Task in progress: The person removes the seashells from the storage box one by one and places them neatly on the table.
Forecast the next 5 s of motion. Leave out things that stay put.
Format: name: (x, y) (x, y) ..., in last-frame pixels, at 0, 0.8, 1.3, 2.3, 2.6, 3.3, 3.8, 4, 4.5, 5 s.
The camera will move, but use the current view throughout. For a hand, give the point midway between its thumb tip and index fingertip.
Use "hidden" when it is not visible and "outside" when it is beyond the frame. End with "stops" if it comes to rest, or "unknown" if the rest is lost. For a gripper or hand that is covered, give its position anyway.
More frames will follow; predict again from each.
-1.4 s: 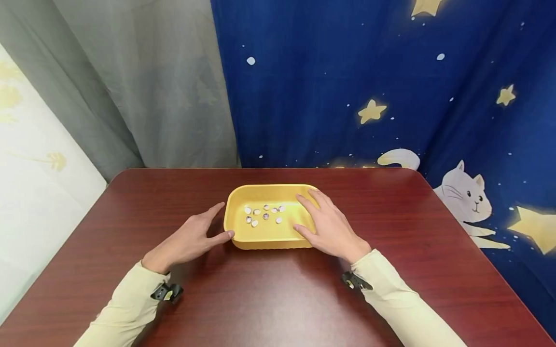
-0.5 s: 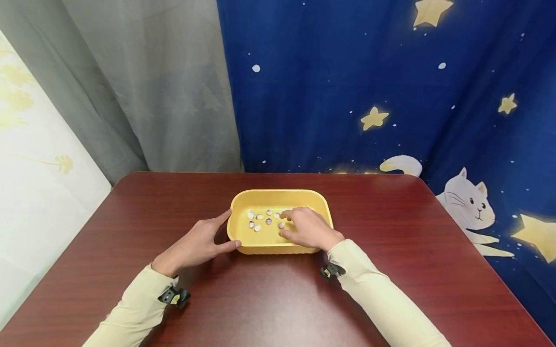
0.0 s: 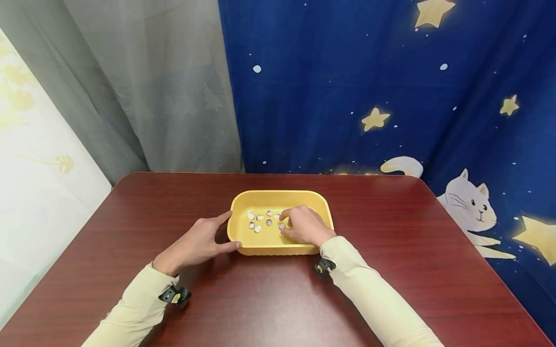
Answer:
small white seashell: (281, 227) (281, 227) (282, 228) (282, 228) (284, 226) (289, 229) (305, 229) (315, 229) (333, 228) (340, 222)
right hand: (275, 226) (275, 227) (275, 226) (276, 229) (278, 229) (282, 230) (296, 232) (305, 231) (323, 230) (332, 222)

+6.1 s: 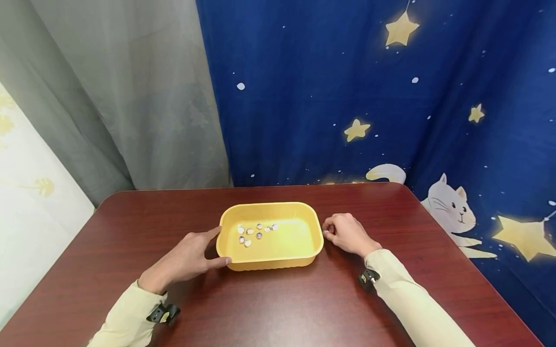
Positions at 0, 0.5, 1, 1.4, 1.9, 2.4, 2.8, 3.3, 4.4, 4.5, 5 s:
right hand: (320, 233) (321, 233) (323, 234) (323, 234) (322, 229) (317, 214) (300, 210) (278, 218) (267, 230) stops

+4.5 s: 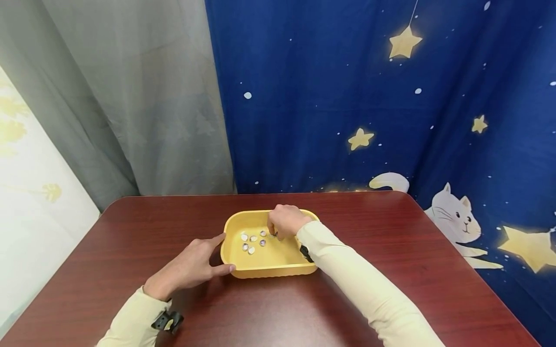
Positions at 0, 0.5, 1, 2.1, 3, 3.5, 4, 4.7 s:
white and purple seashell: hidden hidden hidden (302, 231) (328, 239) (337, 237) (344, 241) (345, 242)
right hand: (272, 237) (273, 237) (278, 231) (294, 235) (320, 242) (330, 240) (338, 242) (340, 243)

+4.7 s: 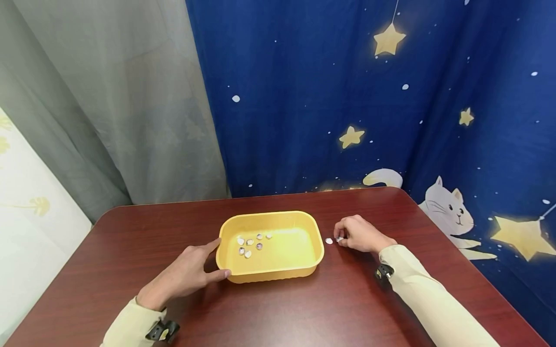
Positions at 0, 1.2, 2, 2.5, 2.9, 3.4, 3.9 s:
right hand: (335, 242) (335, 240) (336, 240) (335, 231) (315, 226) (276, 226) (256, 234)

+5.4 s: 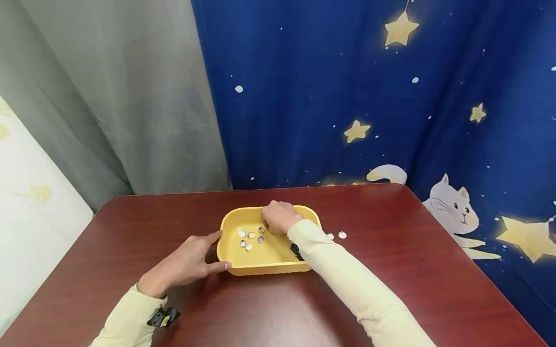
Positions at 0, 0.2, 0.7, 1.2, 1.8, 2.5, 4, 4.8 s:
tiny white seashell: hidden hidden hidden hidden hidden (291, 226) (351, 237) (357, 236)
right hand: (268, 226) (269, 228) (269, 229) (268, 231) (268, 230) (286, 227) (346, 238) (352, 236)

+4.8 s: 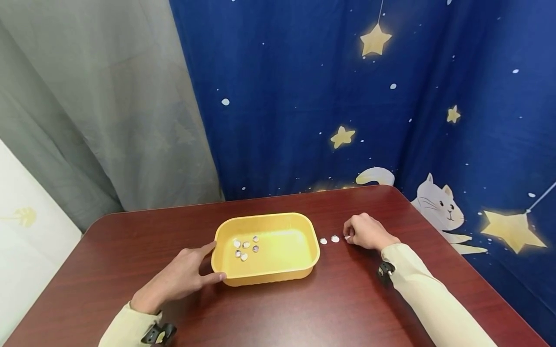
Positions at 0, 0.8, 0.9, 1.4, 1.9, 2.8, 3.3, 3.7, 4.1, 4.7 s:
right hand: (344, 239) (341, 238) (340, 236) (339, 231) (325, 219) (265, 224) (240, 240) (237, 246) stops

